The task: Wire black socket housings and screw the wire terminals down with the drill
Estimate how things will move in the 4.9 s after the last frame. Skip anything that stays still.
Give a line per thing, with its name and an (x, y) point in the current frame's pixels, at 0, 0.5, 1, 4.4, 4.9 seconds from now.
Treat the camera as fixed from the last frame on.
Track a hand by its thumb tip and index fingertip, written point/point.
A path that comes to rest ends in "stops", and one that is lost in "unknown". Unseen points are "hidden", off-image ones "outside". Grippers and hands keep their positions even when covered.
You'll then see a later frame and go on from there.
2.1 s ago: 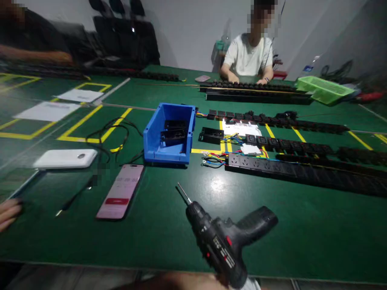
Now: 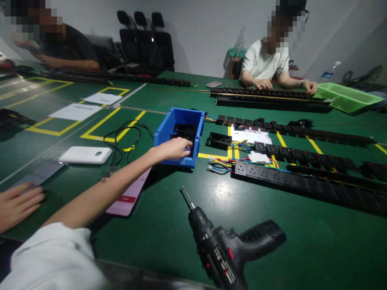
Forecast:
black socket housing with brass terminals: (182, 137) (184, 137) (185, 138) (182, 131) (210, 182)
long black power strip with colored wires: (310, 186) (310, 186) (310, 186) (310, 186) (328, 226)
left hand: (191, 151)/(192, 150) (186, 143)/(188, 133) (188, 142)/(192, 135) (181, 140)/(183, 124) (209, 189)/(215, 172)

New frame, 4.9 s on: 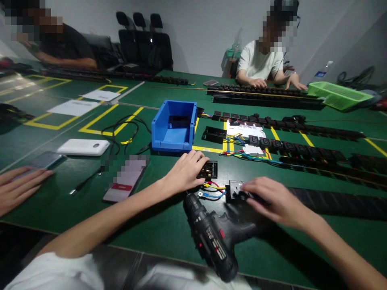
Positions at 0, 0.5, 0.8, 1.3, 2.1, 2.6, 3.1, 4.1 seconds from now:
black cordless drill: (221, 231) (217, 235) (205, 236) (209, 233) (197, 235) stops
black socket housing with brass terminals: (204, 170) (201, 170) (201, 169) (199, 170) (199, 170) (196, 172) (196, 173) (199, 179)
long black power strip with colored wires: (308, 200) (295, 196) (295, 196) (302, 197) (308, 199) (293, 192) (274, 190) (284, 192)
smartphone with pink timer screen: (126, 180) (126, 180) (126, 180) (126, 180) (126, 180) (126, 180) (126, 180) (131, 173)
left hand: (203, 177)/(209, 160) (200, 176)/(206, 162) (202, 176)/(206, 162) (230, 241)/(232, 221) (219, 212)/(220, 192) (217, 181)/(216, 166) (216, 182)/(216, 167) (143, 175)/(130, 159)
right hand: (254, 202)/(245, 191) (236, 270)/(207, 214) (216, 278)/(198, 214) (231, 201)/(226, 184) (238, 197)/(244, 190) (226, 190)/(227, 186) (227, 185)/(228, 183) (225, 185)/(221, 184)

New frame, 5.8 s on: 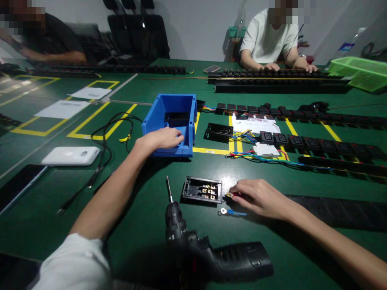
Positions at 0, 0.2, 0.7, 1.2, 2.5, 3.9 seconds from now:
left hand: (184, 138)/(182, 142) (187, 139)/(186, 144) (186, 143)/(189, 145) (185, 145)/(190, 143) (186, 145)/(190, 143) (189, 139)/(189, 137)

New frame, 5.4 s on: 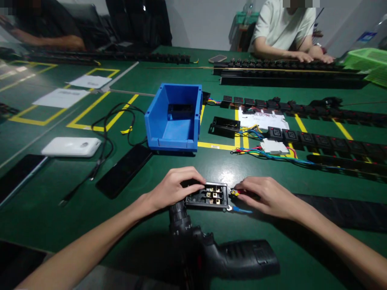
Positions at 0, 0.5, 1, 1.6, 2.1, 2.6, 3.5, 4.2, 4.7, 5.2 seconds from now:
long black power strip with colored wires: (319, 209) (319, 209) (319, 209) (319, 209) (333, 212) (336, 213) (339, 216) (344, 217) (350, 217) (349, 213)
left hand: (202, 186)/(206, 184) (194, 177)/(201, 173) (194, 178)/(194, 178) (196, 185)/(203, 170) (200, 191)/(208, 175) (200, 193)/(207, 177) (198, 213)/(209, 180) (199, 214)/(210, 181) (227, 223)/(230, 192) (227, 220)/(227, 192)
right hand: (241, 197)/(236, 192) (242, 196)/(237, 192) (241, 196)/(237, 192) (241, 197)/(237, 192) (244, 201)/(234, 193) (242, 198)/(232, 190) (244, 202)/(234, 197) (244, 194)/(235, 182) (246, 194)/(240, 197) (240, 209)/(237, 202)

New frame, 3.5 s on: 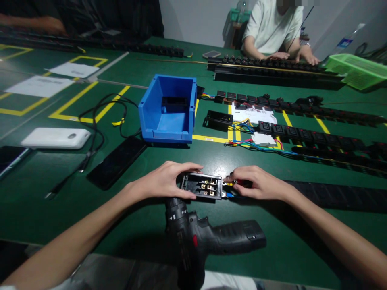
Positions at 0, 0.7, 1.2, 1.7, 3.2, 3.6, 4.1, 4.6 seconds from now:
black socket housing with brass terminals: (201, 186) (202, 186) (205, 187) (206, 186) (205, 187) (207, 188) (210, 191) (210, 192)
long black power strip with colored wires: (314, 195) (322, 197) (331, 198) (323, 188) (313, 190) (312, 191) (317, 194) (322, 196)
left hand: (194, 198)/(204, 169) (195, 199)/(204, 170) (220, 206)/(223, 179) (221, 203)/(220, 180) (215, 201)/(209, 176) (209, 202)/(208, 182) (215, 206)/(212, 185) (216, 207)/(215, 185)
right hand: (235, 187)/(227, 184) (236, 181)/(227, 171) (238, 181)/(233, 184) (232, 194)/(230, 188) (229, 198)/(231, 194) (230, 198)/(233, 194) (234, 202)/(233, 196) (234, 200)/(235, 199)

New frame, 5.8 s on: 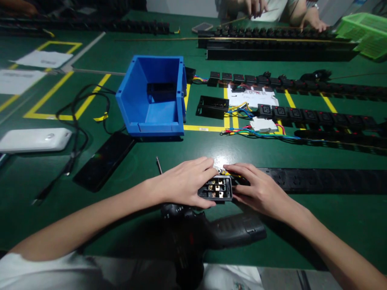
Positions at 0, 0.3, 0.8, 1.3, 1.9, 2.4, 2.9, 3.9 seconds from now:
long black power strip with colored wires: (313, 180) (313, 181) (316, 181) (321, 182) (319, 183) (324, 186) stops
left hand: (215, 203)/(214, 180) (214, 202)/(216, 179) (215, 204)/(216, 180) (212, 201)/(215, 179) (214, 204)/(215, 177) (198, 152)/(204, 155) (122, 163)/(103, 149) (121, 162)/(109, 157)
right hand: (234, 192)/(237, 192) (235, 195)/(230, 182) (233, 195)/(227, 175) (234, 194)/(233, 188) (234, 195)/(235, 189) (236, 194)/(240, 190) (236, 191)/(235, 187) (236, 192)/(234, 187)

